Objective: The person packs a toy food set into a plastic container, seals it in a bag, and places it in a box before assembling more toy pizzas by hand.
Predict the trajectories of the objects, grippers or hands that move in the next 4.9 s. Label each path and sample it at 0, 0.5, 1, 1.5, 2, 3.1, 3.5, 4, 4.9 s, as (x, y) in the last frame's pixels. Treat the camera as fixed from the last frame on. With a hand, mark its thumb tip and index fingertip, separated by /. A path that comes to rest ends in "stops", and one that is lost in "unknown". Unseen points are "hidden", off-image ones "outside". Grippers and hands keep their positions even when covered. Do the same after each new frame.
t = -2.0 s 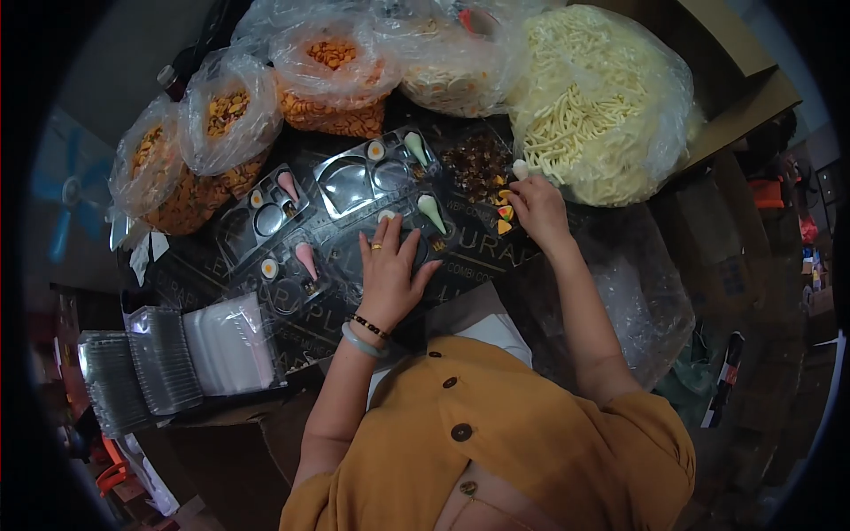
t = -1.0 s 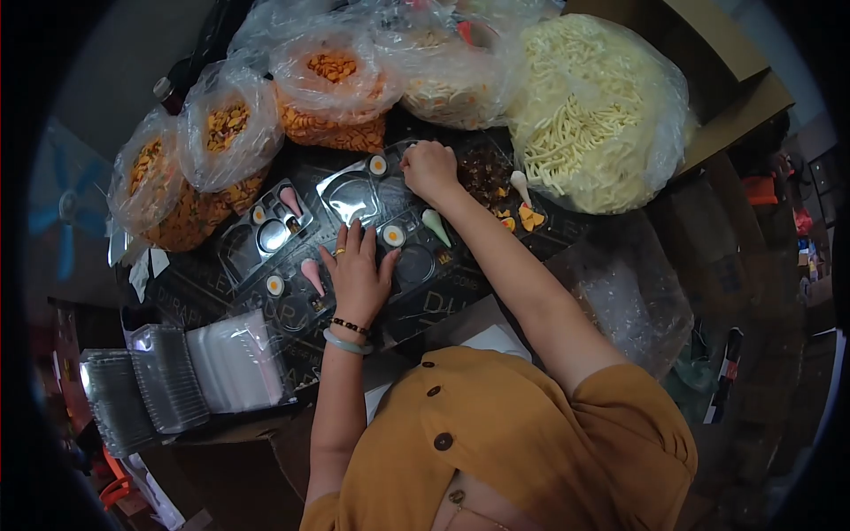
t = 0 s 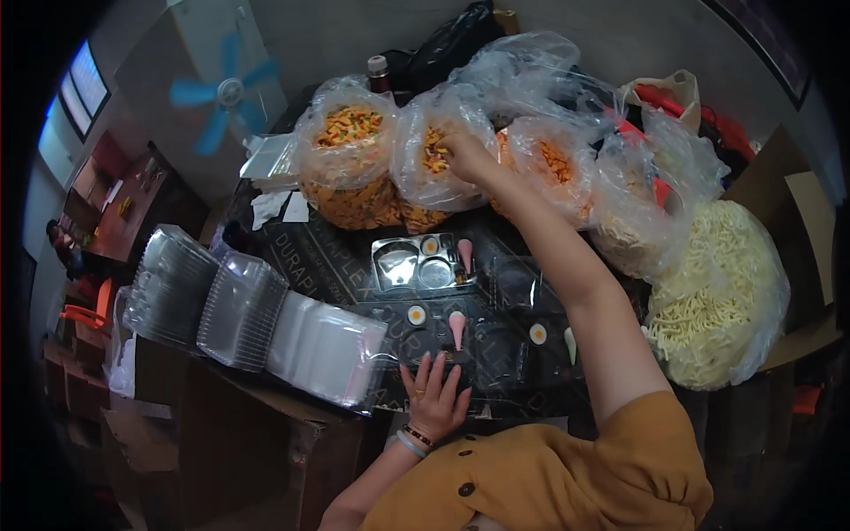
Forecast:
handful of toy hot dogs: hidden (461, 131) (430, 296) (424, 316) (412, 323) (531, 391) (545, 396) (549, 379) (486, 380)
toy hot dog: hidden hidden hidden (429, 308) (451, 255) stops
toy hot dog: hidden hidden hidden hidden hidden hidden hidden (554, 369) (560, 344)
left hand: (466, 390)/(456, 368) (458, 388)/(455, 370) (411, 286)/(425, 279) (417, 305)/(423, 300) (399, 298)/(411, 303) (534, 376)/(548, 370) (547, 380)/(546, 383) (548, 374)/(549, 368) (498, 381)/(503, 360)
right hand: (441, 156)/(437, 144) (448, 135)/(449, 134) (428, 299)/(427, 283) (430, 312)/(427, 307) (452, 253)/(459, 253) (653, 423)/(654, 419) (571, 412)/(575, 405) (562, 379)/(564, 379) (506, 388)/(502, 378)

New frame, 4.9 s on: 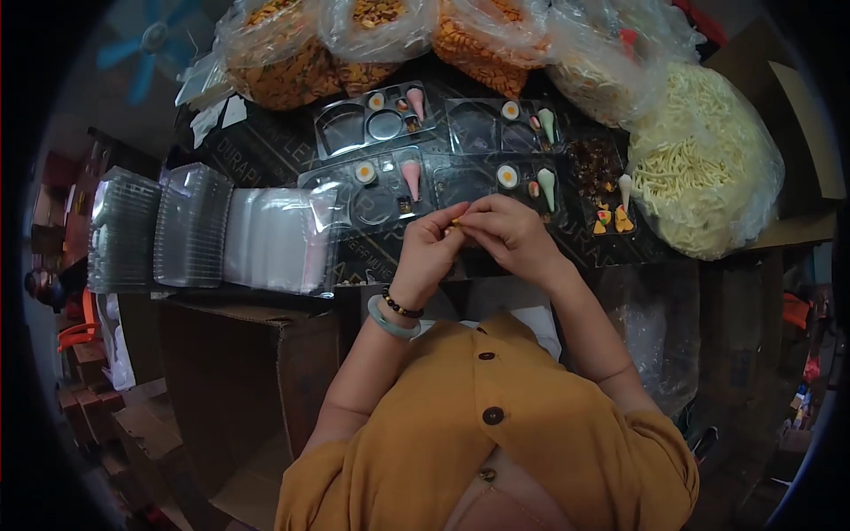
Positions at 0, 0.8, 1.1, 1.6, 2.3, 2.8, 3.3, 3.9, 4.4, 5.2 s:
handful of toy hot dogs: (452, 228) (361, 219) (360, 220) (383, 223) (569, 220) hidden hidden hidden hidden hidden
toy hot dog: (457, 222) (393, 175) (393, 179) stops
handful of toy burgers: hidden hidden hidden hidden hidden hidden hidden (403, 93) (431, 71) (553, 108)
left hand: (465, 228)/(468, 204) (373, 217)/(369, 194) (370, 218)/(368, 194) (376, 204)/(389, 206) (579, 199)/(582, 201) (626, 211)/(635, 199) (440, 139)/(422, 110) (386, 139)/(376, 121) (387, 106)/(385, 98) (391, 94)/(398, 81)
right hand: (475, 231)/(467, 218) (394, 176)/(398, 172) (397, 181)/(398, 177) (460, 177)/(462, 170) (505, 10)/(500, 3) (472, 30)/(471, 14) (490, 5)/outside (397, 106)/(401, 98) (411, 80)/(418, 78) (529, 107)/(529, 108)

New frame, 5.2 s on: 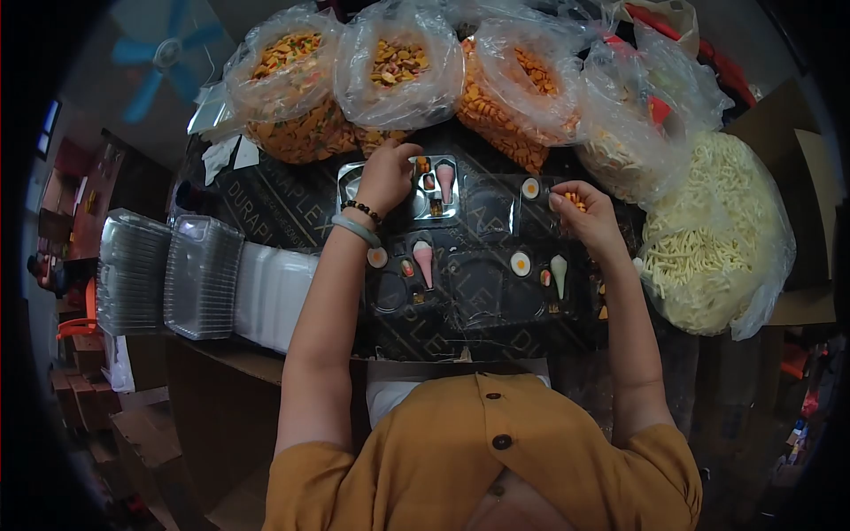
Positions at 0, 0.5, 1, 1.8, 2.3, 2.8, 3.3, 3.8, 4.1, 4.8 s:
handful of toy burgers: (575, 200) (577, 208) (571, 190) (564, 177) (548, 187) (583, 228) (563, 254) (577, 259) (586, 263) (617, 299)
toy burger: hidden hidden hidden (394, 239) (395, 260) (401, 246) stops
left hand: (409, 165)/(416, 151) (420, 170)/(419, 167) (421, 168)/(422, 165) (392, 238)/(393, 232) (391, 260)/(393, 252) (401, 257)/(403, 238) (465, 294)/(465, 280) (533, 304)/(540, 272) (534, 301)/(536, 267) (448, 196)/(428, 162)
right hand: (551, 198)/(550, 196) (556, 203)/(556, 201) (554, 184)/(558, 184) (547, 177)/(552, 171) (554, 186)/(555, 184) (563, 226)/(567, 220) (543, 249)/(542, 240) (546, 273)/(545, 266) (566, 261)/(565, 251) (626, 271)/(610, 268)

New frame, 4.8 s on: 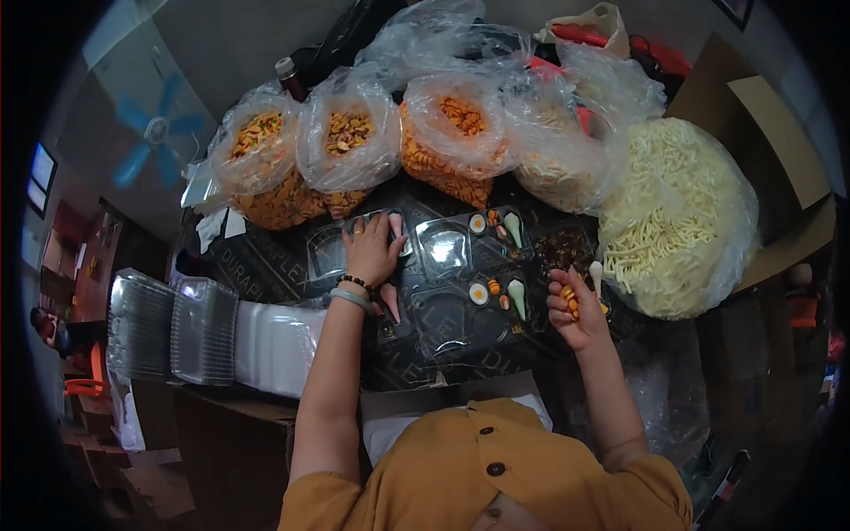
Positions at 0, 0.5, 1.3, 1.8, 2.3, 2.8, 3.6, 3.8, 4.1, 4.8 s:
handful of toy burgers: (570, 300) (509, 144) hidden hidden hidden hidden hidden hidden hidden hidden
left hand: (404, 240)/(384, 214) (402, 264)/(387, 231) (406, 348)/(383, 318) unknown
right hand: (573, 272)/(556, 272) (509, 122)/(497, 124) (446, 335)/(434, 285) (391, 252)/(385, 230) (410, 311)/(402, 289) (413, 315)/(406, 289) (479, 357)/(479, 344) (478, 352)/(481, 339) stops

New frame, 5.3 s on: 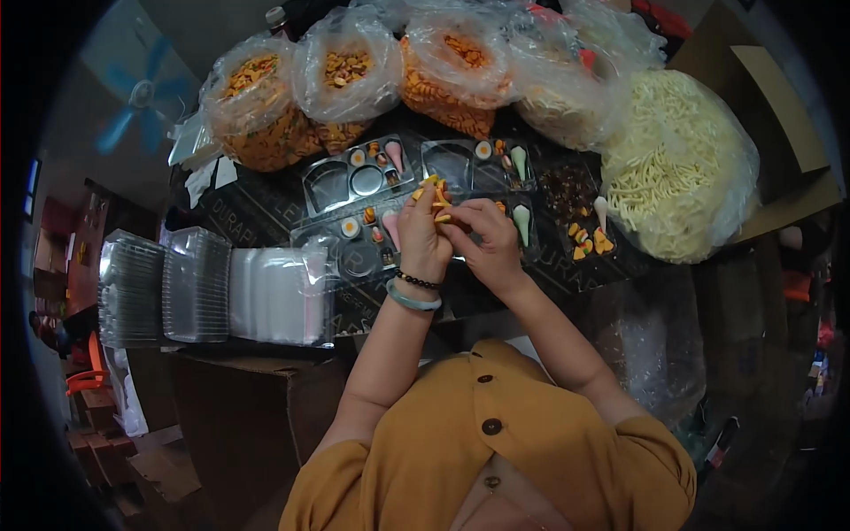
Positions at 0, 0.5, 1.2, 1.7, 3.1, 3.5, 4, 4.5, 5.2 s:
handful of toy pizza slices: (434, 199) (451, 227) (457, 244) (461, 242) (457, 240) (465, 241) (455, 236) (459, 233) (466, 239)
round toy pizza: hidden (502, 233) (488, 237) (490, 237) (481, 242) (483, 243) (486, 244) (487, 246) (493, 241)
left hand: (424, 183)/(431, 181) (446, 208)/(450, 208) (461, 226)/(468, 224) (466, 231)/(471, 229) (461, 228)/(466, 226) (482, 243)/(483, 241) (476, 234)/(472, 231) (477, 241)/(464, 236) (486, 245)/(482, 225)
right hand: (448, 230)/(448, 204) (506, 230)/(508, 225) (504, 226)/(500, 222) (507, 243)/(509, 243) (485, 242)/(491, 241) (477, 237)/(477, 226) (498, 259)/(491, 255) (490, 262)/(491, 258) (501, 234)/(500, 228)

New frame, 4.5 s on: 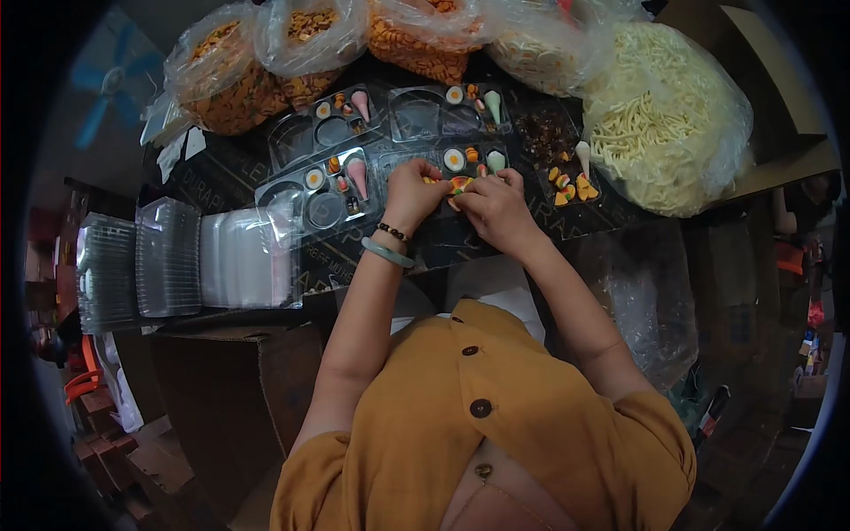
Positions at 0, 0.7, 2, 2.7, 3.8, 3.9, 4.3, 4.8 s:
handful of toy pizza slices: (429, 179) (435, 182) (428, 183) (425, 187) (435, 190) (437, 191) (428, 178) (441, 120)
left hand: (448, 186)/(435, 182) (457, 188)/(452, 167) (430, 152)/(427, 155) (448, 182)/(441, 183) (453, 197)/(448, 181) (455, 200)/(451, 180) (452, 181)/(443, 169) (446, 115)/(444, 107)
right hand: (463, 207)/(463, 202) (473, 176)/(472, 169) (455, 205)/(461, 190) (480, 203)/(475, 199) (482, 212)/(472, 191) (484, 205)/(477, 183) (476, 208)/(476, 185) (460, 115)/(456, 112)

